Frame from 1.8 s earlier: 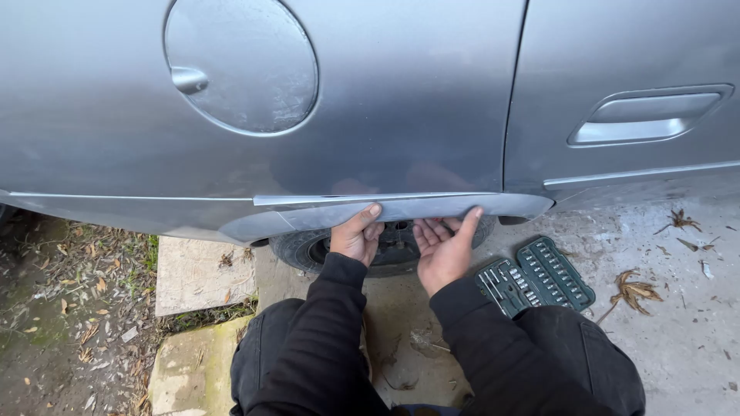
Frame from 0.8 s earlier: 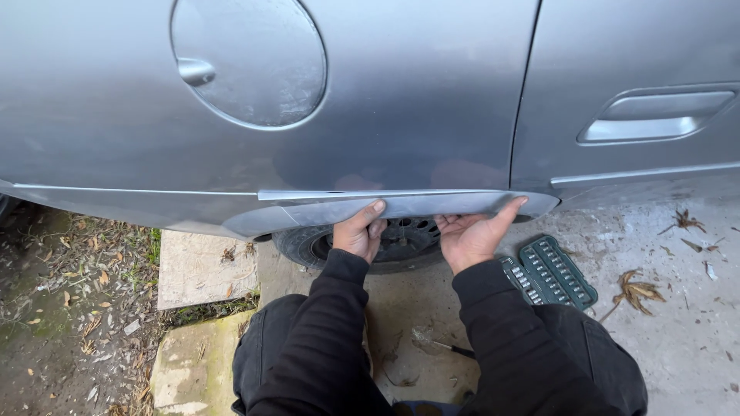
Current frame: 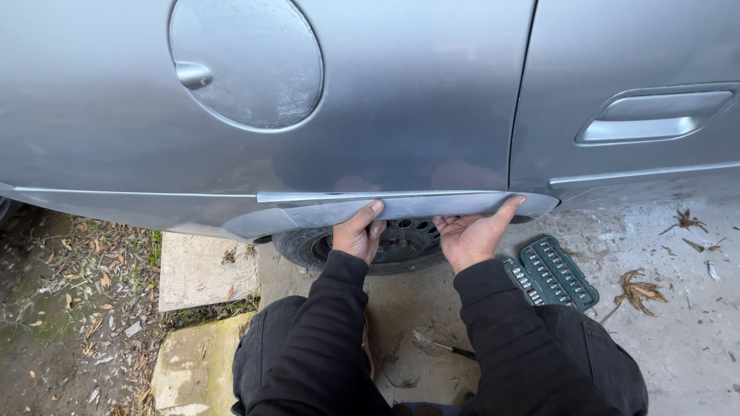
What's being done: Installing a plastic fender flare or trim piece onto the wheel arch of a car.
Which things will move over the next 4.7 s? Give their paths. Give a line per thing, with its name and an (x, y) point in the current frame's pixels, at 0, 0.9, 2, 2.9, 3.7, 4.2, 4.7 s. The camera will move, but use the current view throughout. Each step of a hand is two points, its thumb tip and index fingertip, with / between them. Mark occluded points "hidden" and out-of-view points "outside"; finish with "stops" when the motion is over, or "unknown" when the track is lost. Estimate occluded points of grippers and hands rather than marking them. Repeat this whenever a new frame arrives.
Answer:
right hand: (524, 201)/(469, 187) (437, 218)/(444, 207) (440, 209)/(434, 208) (440, 211)/(435, 206) (445, 211)/(438, 207) (442, 208)/(436, 202) (446, 205)/(445, 197)

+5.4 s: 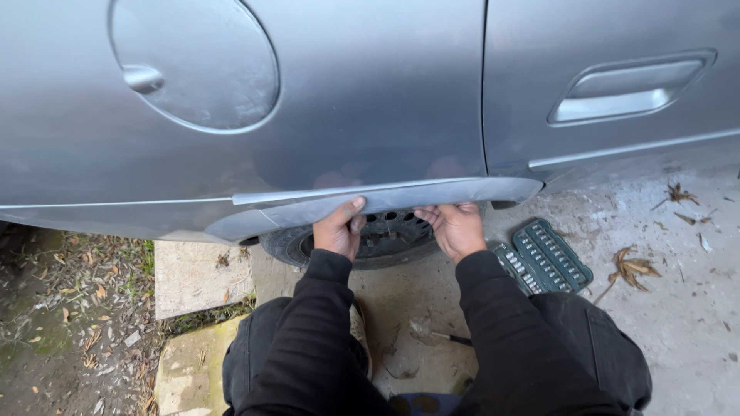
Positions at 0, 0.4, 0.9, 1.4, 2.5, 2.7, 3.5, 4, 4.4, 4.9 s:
left hand: (358, 199)/(346, 188) (351, 199)/(339, 187) (350, 198)/(345, 197) (352, 192)/(350, 195) (367, 202)/(361, 193) (367, 198)/(359, 200) (362, 198)/(356, 198) stops
right hand: (437, 194)/(433, 192) (432, 197)/(424, 194) (431, 195)/(424, 194) (431, 195)/(424, 193) (443, 198)/(441, 195) (430, 205)/(426, 202) (463, 197)/(455, 173) (471, 189)/(435, 187) (524, 199)/(458, 181) (518, 176)/(455, 158)

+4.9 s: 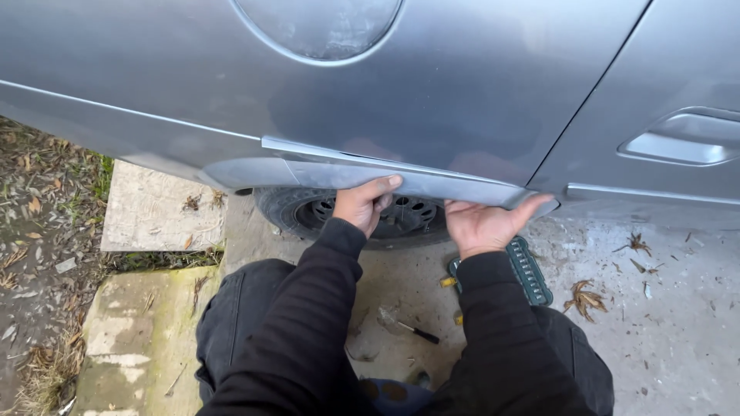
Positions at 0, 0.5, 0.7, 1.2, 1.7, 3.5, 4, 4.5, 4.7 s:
ratchet wrench with red and dark handle: hidden (427, 210) (440, 216) (458, 230) (454, 248) (561, 402) stops
left hand: (395, 180)/(385, 179) (401, 181)/(395, 184) (414, 195)/(406, 195) (409, 202)/(405, 200) (390, 185)/(382, 192) unknown
right hand: (553, 197)/(492, 164) (429, 216)/(430, 207) (434, 226)/(431, 227) (463, 238)/(448, 246) (462, 273)/(451, 280) (415, 377)/(414, 377) (414, 378)/(414, 378) (432, 362)/(432, 362) (463, 347)/(458, 341)

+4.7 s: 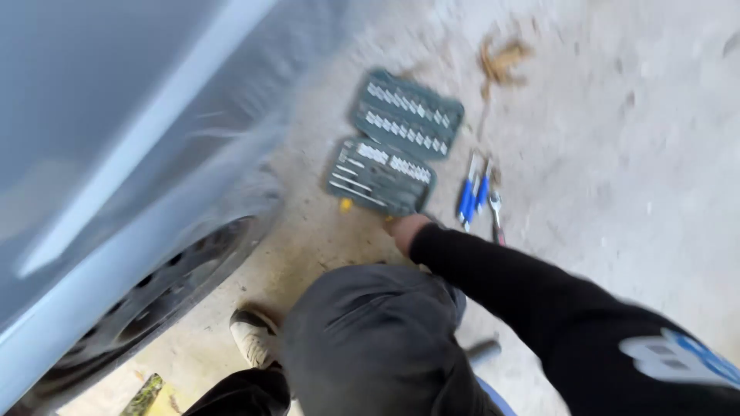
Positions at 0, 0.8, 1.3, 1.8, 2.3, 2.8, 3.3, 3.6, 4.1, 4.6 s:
left hand: outside/(42, 294) outside outside outside (18, 394)/(21, 391) (1, 415)/(3, 403) outside outside outside outside
right hand: (400, 237)/(395, 232) (125, 300)/(106, 284) (112, 305)/(91, 296) (76, 372)/(28, 356) (73, 382)/(23, 363) (43, 393)/(11, 365) (31, 405)/outside (30, 396)/outside (29, 398)/outside (24, 382)/outside

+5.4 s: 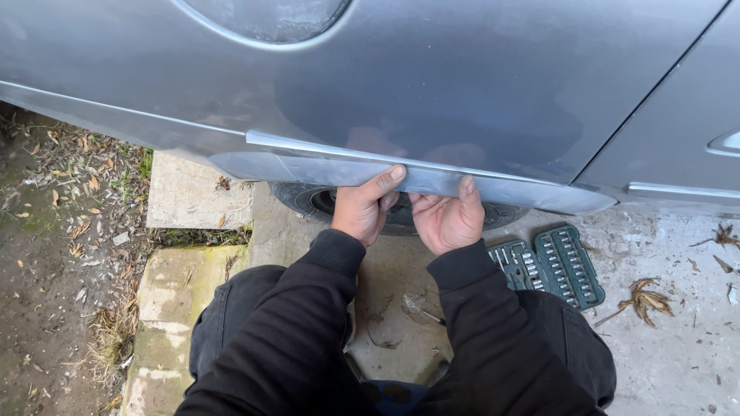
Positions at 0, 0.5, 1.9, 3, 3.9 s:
right hand: (472, 178)/(447, 156) (480, 179)/(458, 153) (446, 181)/(434, 164) (489, 176)/(436, 148) (490, 179)/(438, 147)

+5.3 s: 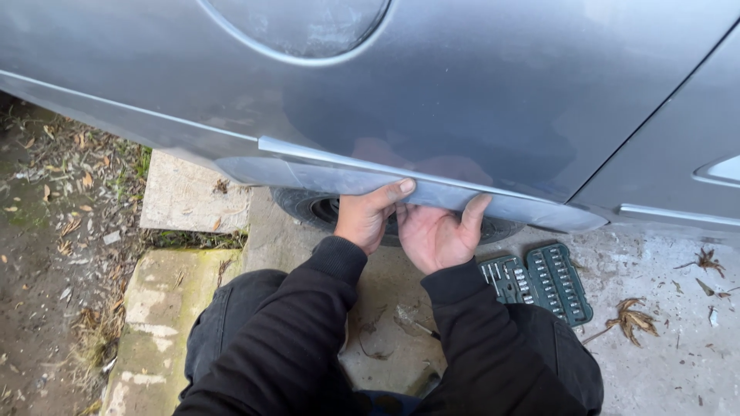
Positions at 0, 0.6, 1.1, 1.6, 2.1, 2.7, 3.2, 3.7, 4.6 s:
left hand: (407, 183)/(403, 172) (405, 183)/(401, 172) (405, 182)/(403, 171) (404, 183)/(400, 173) (409, 184)/(409, 182) (413, 180)/(414, 186) (421, 178)/(421, 183) (425, 186)/(425, 185) (345, 182)/(343, 190)
right hand: (494, 199)/(431, 160) (498, 199)/(432, 160) (499, 202)/(429, 163) (504, 201)/(434, 161) (510, 194)/(441, 166) (517, 203)/(452, 163) (524, 202)/(462, 160) (520, 205)/(458, 169) outside

